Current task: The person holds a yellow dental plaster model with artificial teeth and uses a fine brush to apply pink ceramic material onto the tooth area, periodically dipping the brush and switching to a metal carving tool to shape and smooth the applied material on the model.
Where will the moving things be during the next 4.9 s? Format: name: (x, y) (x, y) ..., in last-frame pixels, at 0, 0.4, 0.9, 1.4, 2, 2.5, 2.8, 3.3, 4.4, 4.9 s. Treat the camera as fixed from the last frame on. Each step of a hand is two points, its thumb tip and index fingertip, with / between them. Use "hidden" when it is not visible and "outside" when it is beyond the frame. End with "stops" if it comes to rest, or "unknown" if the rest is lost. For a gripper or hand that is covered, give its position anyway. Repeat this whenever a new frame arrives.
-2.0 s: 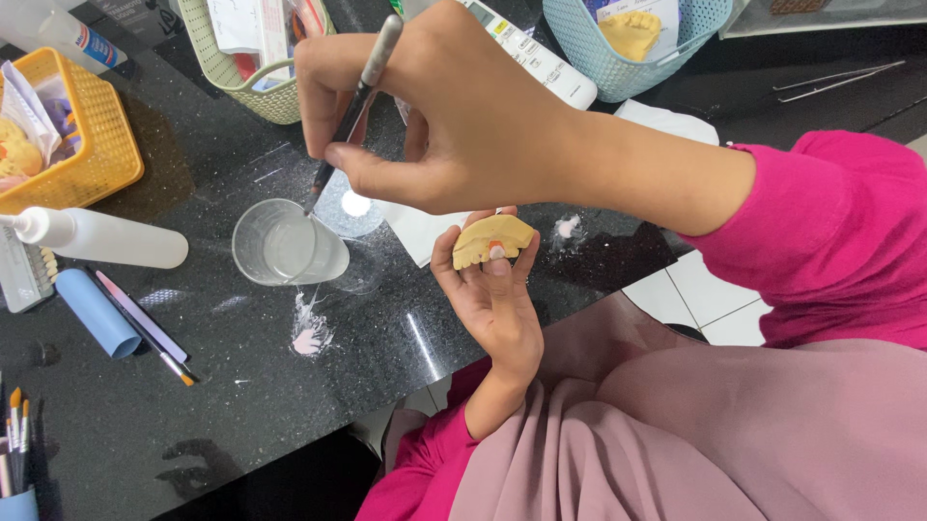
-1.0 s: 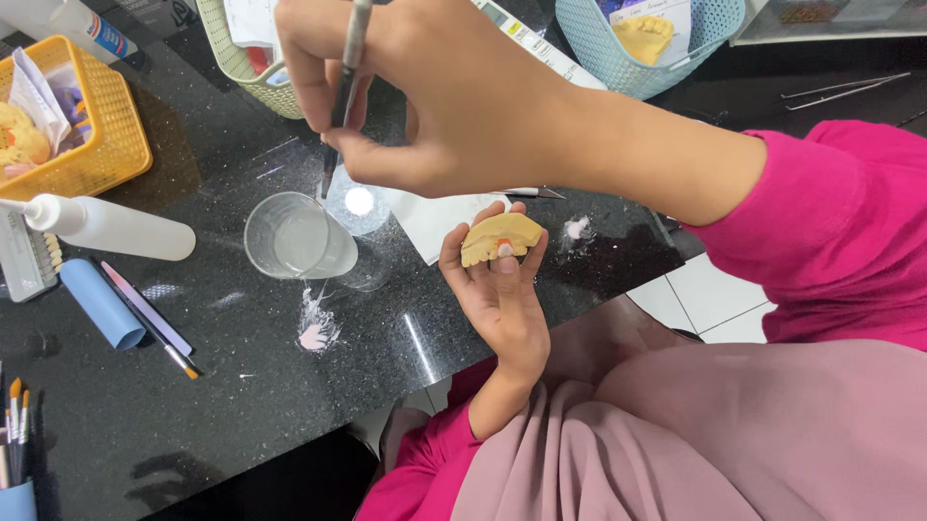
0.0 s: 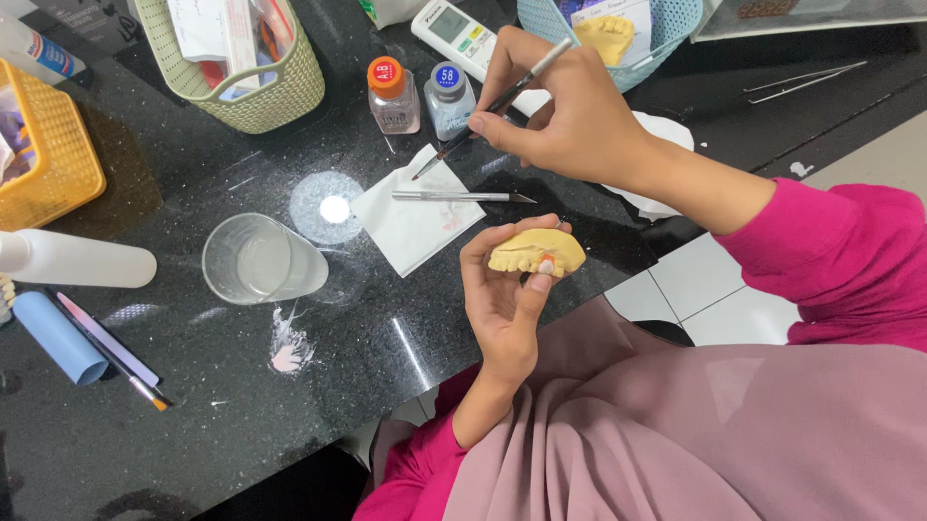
yellow dental plaster model: (537, 252) (539, 252) (537, 252) (518, 246) (515, 263) (512, 264) stops
fine black-handled brush: (492, 109) (500, 125) (514, 131) (737, 103) (709, 297) (701, 306) stops
left hand: (545, 272)/(510, 228) (546, 272)/(513, 228) (544, 271)/(511, 229) (526, 264)/(488, 226) (528, 276)/(485, 253) (531, 276)/(486, 262) (531, 276)/(488, 265) (530, 277)/(489, 268) (530, 278)/(482, 274) (530, 278)/(483, 275)
right hand: (474, 121)/(496, 99) (490, 133)/(508, 116) (518, 143)/(524, 128) (851, 71)/(762, 104) (628, 289)/(647, 270) (620, 286)/(652, 273) (617, 285)/(646, 273) (613, 287)/(643, 274) stops

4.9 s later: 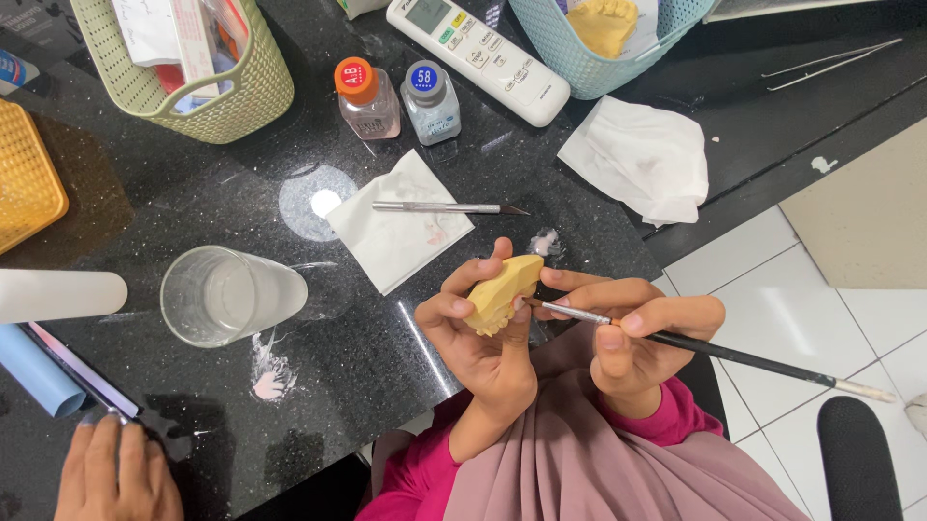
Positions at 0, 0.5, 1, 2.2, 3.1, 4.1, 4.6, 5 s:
fine black-handled brush: (710, 349) (709, 349) (707, 356) (716, 353) (712, 377) (711, 380) (721, 338) (722, 340)
left hand: (523, 302)/(471, 302) (524, 304)/(472, 305) (523, 305)/(470, 307) (520, 306)/(478, 307) (519, 308)/(476, 304) (520, 302)/(473, 301) (516, 308)/(470, 275) (512, 311)/(454, 262)

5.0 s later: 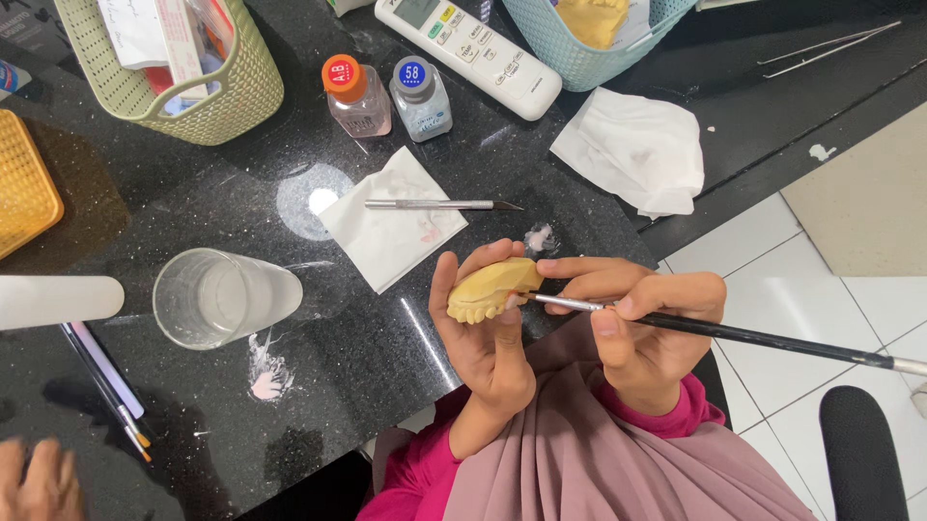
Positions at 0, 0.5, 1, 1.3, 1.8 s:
fine black-handled brush: (717, 330) (719, 331) (716, 345) (720, 346) (714, 351)
left hand: (506, 305)/(447, 257) (509, 305)/(448, 258) (510, 305)/(459, 270) (510, 303)/(463, 291) (513, 301)/(465, 298)
right hand: (603, 306)/(640, 287) (606, 307)/(641, 290) (602, 313)/(637, 298) (624, 315)/(656, 300) (608, 311)/(642, 304)

